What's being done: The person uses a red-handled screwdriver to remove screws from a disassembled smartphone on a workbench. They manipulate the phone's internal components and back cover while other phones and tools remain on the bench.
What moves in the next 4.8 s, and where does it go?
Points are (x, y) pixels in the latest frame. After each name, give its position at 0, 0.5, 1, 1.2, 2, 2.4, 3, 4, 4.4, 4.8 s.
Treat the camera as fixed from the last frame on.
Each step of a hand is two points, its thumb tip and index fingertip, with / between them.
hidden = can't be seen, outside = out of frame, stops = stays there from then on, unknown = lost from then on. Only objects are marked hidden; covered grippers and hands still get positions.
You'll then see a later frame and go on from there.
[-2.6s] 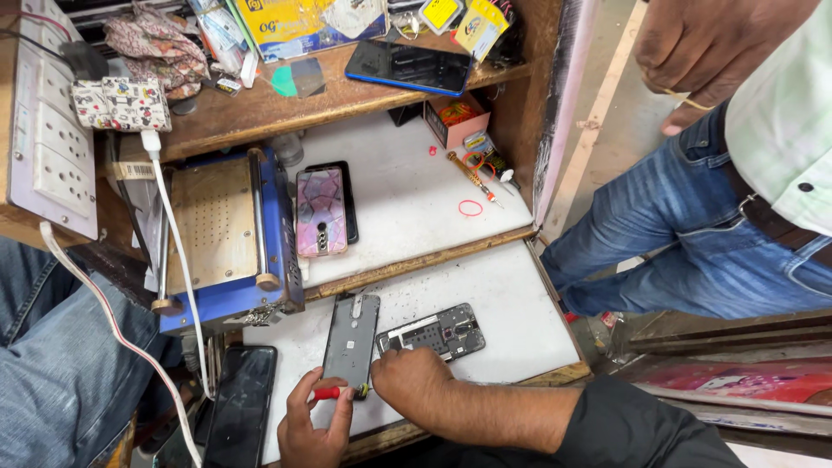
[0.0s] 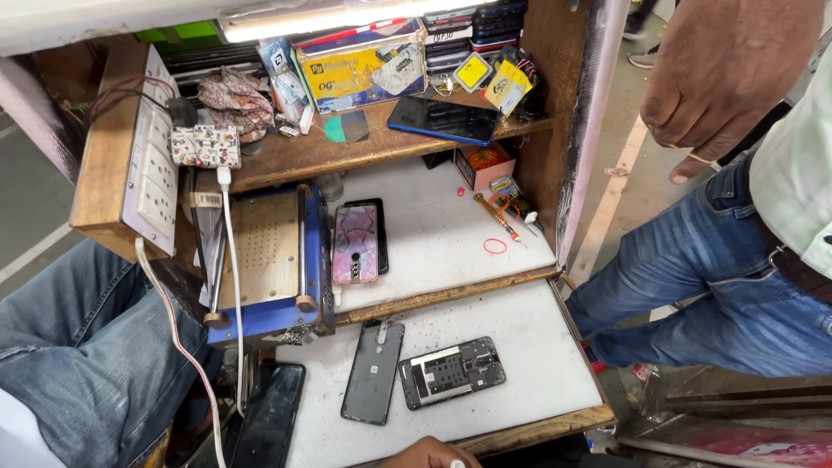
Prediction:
red-handled screwdriver: hidden hidden (486, 462) (440, 453) (394, 399) (395, 396) hidden hidden hidden (399, 400)

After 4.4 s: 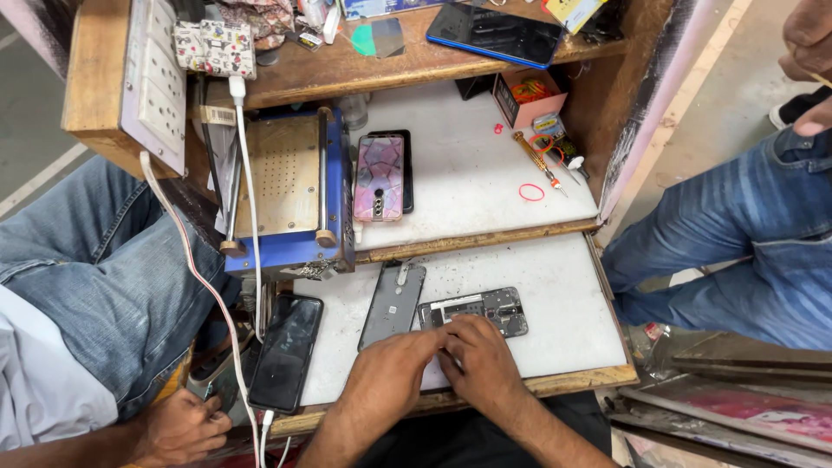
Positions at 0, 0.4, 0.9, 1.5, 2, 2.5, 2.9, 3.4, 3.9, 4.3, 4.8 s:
red-handled screwdriver: hidden (419, 343) (386, 344) (361, 352) (361, 354) (393, 345) (409, 341) (399, 340) (390, 339) (382, 338) (357, 351)
left hand: (428, 347)/(437, 330) (427, 350)/(421, 330) (403, 342)/(382, 320) (375, 344)/(351, 330) (375, 349)/(350, 330) (410, 348)/(380, 319) (421, 344)/(404, 316) (426, 352)/(434, 331) (426, 349)/(429, 329) (394, 338)/(374, 319) (369, 349)/(347, 333)

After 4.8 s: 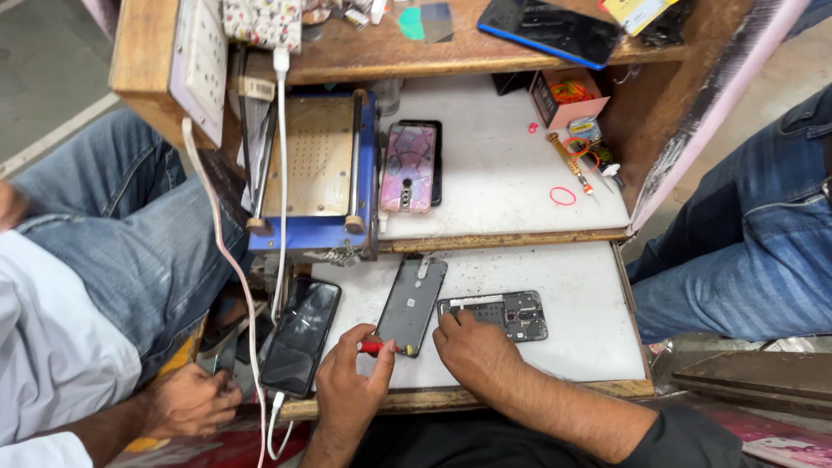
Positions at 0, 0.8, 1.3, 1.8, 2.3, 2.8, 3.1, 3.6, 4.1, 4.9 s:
red-handled screwdriver: (378, 347) (402, 341) (404, 334) (407, 328) (409, 321) (388, 333) (393, 333) (421, 331) (426, 334) (420, 327)
left hand: (390, 345)/(370, 327) (417, 343)/(399, 319) (441, 343)/(446, 320) (450, 341)/(450, 314) (426, 321)/(406, 300) (404, 330)/(380, 311) (407, 331)/(386, 309) (436, 332)/(417, 309) (442, 333)/(426, 309) (435, 327)/(422, 300)
right hand: (460, 355)/(453, 339) (456, 311)/(451, 303) (513, 331)/(525, 296) (492, 331)/(486, 304) (454, 343)/(454, 331) (464, 352)/(455, 337) (453, 351)/(447, 337) (470, 344)/(460, 330) stops

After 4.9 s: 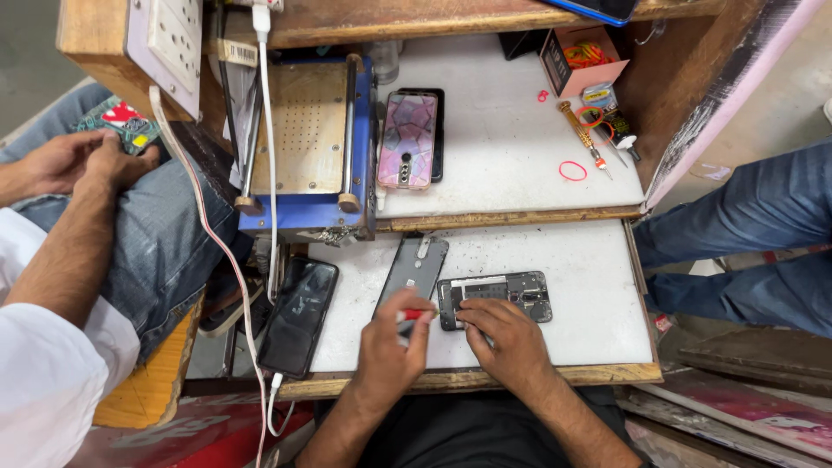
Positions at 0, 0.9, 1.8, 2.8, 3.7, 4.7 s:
red-handled screwdriver: (416, 315) (445, 330) (457, 316) hidden hidden (408, 315)
left hand: (432, 315)/(419, 287) (437, 334)/(441, 326) (433, 327)/(437, 314) (450, 343)/(440, 334) (456, 348)/(446, 336) (423, 315)/(402, 290)
right hand: (470, 328)/(462, 316) (472, 325)/(465, 316) (476, 326)/(472, 320) (485, 322)/(470, 313) (490, 326)/(476, 319) (543, 306)/(533, 290)

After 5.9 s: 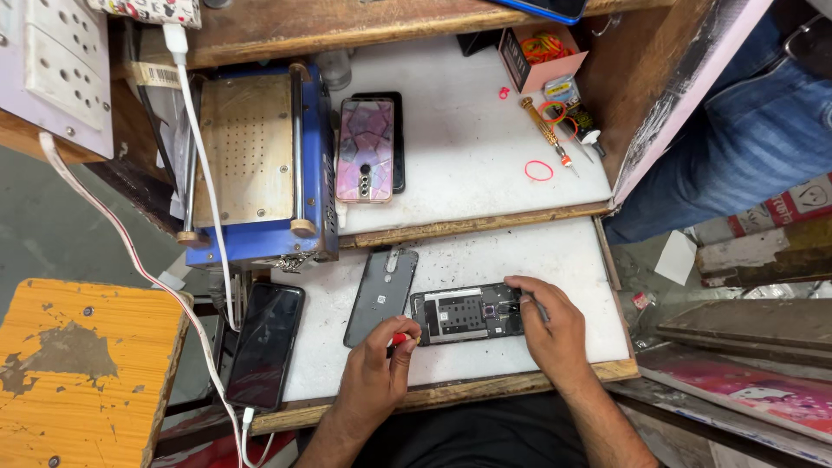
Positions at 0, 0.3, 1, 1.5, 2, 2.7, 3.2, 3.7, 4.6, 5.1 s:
red-handled screwdriver: (399, 339) (371, 332) (348, 322) (373, 357) (377, 364) (414, 331) (460, 293) hidden hidden hidden
disassembled smartphone: (468, 313) (464, 315) (449, 330) (453, 334) (453, 334) (457, 328) (469, 324) (468, 329) (455, 329) (457, 328)
left hand: (414, 344)/(399, 320) (388, 333)/(360, 298) (365, 334)/(342, 303) (389, 356)/(365, 329) (392, 364)/(367, 333) (432, 332)/(412, 308) (472, 301)/(468, 271) (481, 306)/(474, 297) (475, 301)/(467, 281) (474, 298)/(466, 278)
right hand: (525, 301)/(511, 281) (466, 347)/(461, 295) (454, 360)/(448, 307) (792, 429)/outside (799, 411)/outside (497, 308)/(482, 276) (572, 357)/(535, 322) (507, 320)/(494, 295) (490, 313)/(483, 296) (484, 309)/(482, 297)

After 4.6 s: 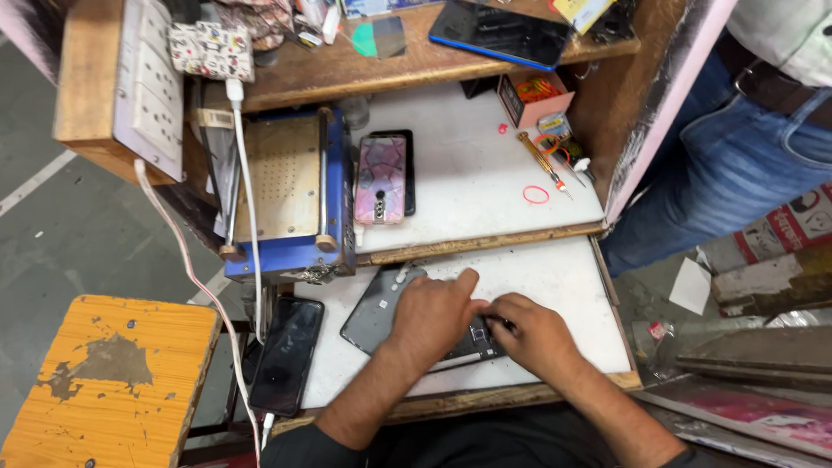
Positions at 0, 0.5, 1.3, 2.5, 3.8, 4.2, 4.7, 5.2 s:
red-handled screwdriver: hidden hidden (377, 341) (362, 343) (365, 350) (339, 349) (454, 320) hidden
left hand: (479, 313)/(472, 295) (478, 310)/(471, 291) (395, 338)/(370, 319) (385, 356)/(354, 313) (385, 361)/(362, 325) (348, 356)/(346, 327) (470, 324)/(461, 300) (483, 329)/(492, 307)
right hand: (494, 328)/(488, 313) (488, 324)/(487, 313) (474, 322)/(478, 315) (488, 324)/(482, 317) (457, 323)/(456, 305) (412, 300)/(413, 294) (515, 312)/(513, 301) (515, 310)/(512, 300)

